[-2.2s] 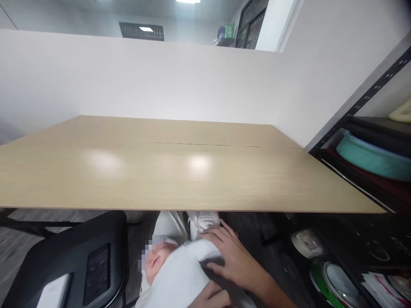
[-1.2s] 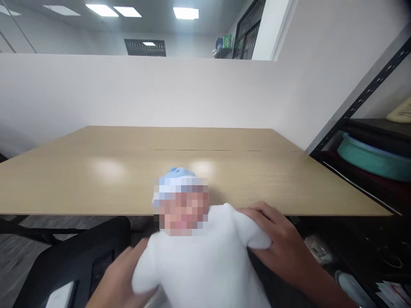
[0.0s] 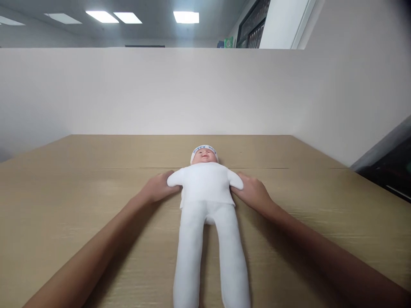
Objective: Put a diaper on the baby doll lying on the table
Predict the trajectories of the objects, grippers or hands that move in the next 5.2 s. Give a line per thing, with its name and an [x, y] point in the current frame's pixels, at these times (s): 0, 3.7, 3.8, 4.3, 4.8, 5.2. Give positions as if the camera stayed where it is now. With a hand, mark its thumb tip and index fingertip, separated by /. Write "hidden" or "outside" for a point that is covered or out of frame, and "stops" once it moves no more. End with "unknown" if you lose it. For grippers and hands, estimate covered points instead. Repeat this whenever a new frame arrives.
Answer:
baby doll in white outfit: [206, 190] [206, 176] [206, 176] [206, 176] [206, 173] [202, 158]
white disposable diaper: hidden outside outside outside outside [209, 289]
right hand: [232, 184]/[233, 182] outside/[190, 300] outside/[190, 300] outside/[190, 296] outside/[191, 266] [193, 243]/[190, 215]

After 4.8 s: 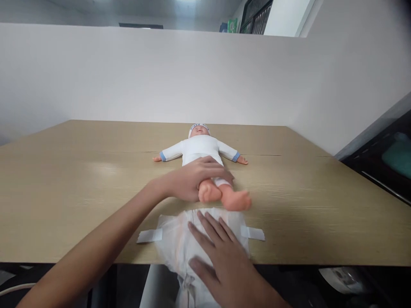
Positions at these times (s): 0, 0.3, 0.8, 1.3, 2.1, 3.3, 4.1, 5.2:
baby doll in white outfit: [202, 154] [198, 141] [195, 144] [197, 147] [200, 154] stops
white disposable diaper: [200, 261] [202, 242] [201, 218] [200, 192] [200, 192] [202, 168] [198, 159] [201, 165]
left hand: [217, 196]/[233, 189] [212, 167]/[227, 155] [210, 159]/[223, 146] [211, 178]/[223, 165] [168, 214]/[187, 200] [190, 150]/[188, 156] [190, 143]/[190, 151] [196, 144]/[202, 142]
right hand: [194, 262]/[188, 226] [189, 212]/[188, 191] unknown

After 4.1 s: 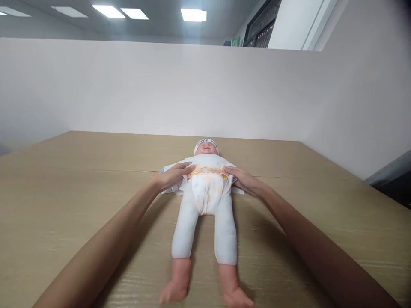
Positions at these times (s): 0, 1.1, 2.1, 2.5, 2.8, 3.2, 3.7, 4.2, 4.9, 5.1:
white disposable diaper: [208, 188] [211, 195] [207, 199] [206, 200] [208, 201] [207, 198] [208, 200] [206, 201] [205, 202] [208, 200]
left hand: [198, 167]/[197, 174] [205, 169]/[212, 166] [234, 195]/[231, 178] [232, 195]/[232, 172] [230, 197]/[234, 170] [182, 189]/[185, 184] [172, 195]/[166, 196] [170, 187]/[171, 184] [190, 176]/[191, 170] [195, 174]/[199, 169]
right hand: [221, 168]/[216, 175] [240, 193]/[243, 193] [222, 178]/[233, 187] [224, 178]/[225, 183] [229, 206]/[221, 184] [237, 203]/[228, 184] [189, 185]/[186, 171] unknown

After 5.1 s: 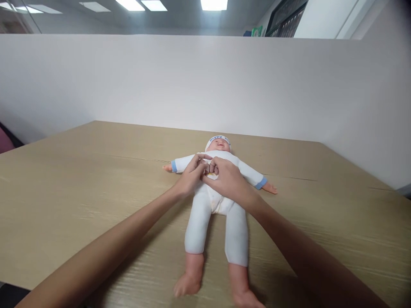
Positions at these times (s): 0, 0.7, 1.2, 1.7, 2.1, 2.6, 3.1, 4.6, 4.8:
left hand: [208, 164]/[211, 160] [205, 167]/[203, 168] [204, 168]/[201, 166] [205, 179]/[217, 172] [205, 184]/[219, 172] [206, 182]/[218, 171] [211, 217]/[201, 222] [216, 204]/[208, 193] [218, 205]/[208, 204]
right hand: [204, 174]/[213, 174] [210, 167]/[221, 173] [214, 172]/[225, 173] [219, 170]/[223, 167] [246, 176]/[245, 169] [243, 199]/[234, 177] [236, 225]/[236, 230] [226, 213]/[230, 203] [227, 212]/[233, 202]

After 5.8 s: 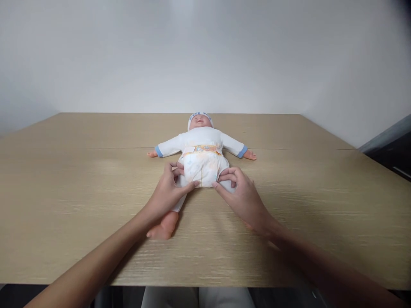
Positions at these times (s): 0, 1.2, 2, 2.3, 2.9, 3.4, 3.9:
left hand: [198, 181]/[185, 171] [195, 178]/[195, 176] [200, 181]/[198, 180] [197, 180]/[197, 177] [189, 181]/[186, 176] [173, 158]/[167, 146] [179, 149]/[171, 149]
right hand: [214, 182]/[221, 179] [212, 182]/[215, 184] [211, 183]/[217, 189] [210, 181]/[211, 184] [214, 181]/[219, 182] [229, 155]/[234, 143] [224, 148]/[225, 146]

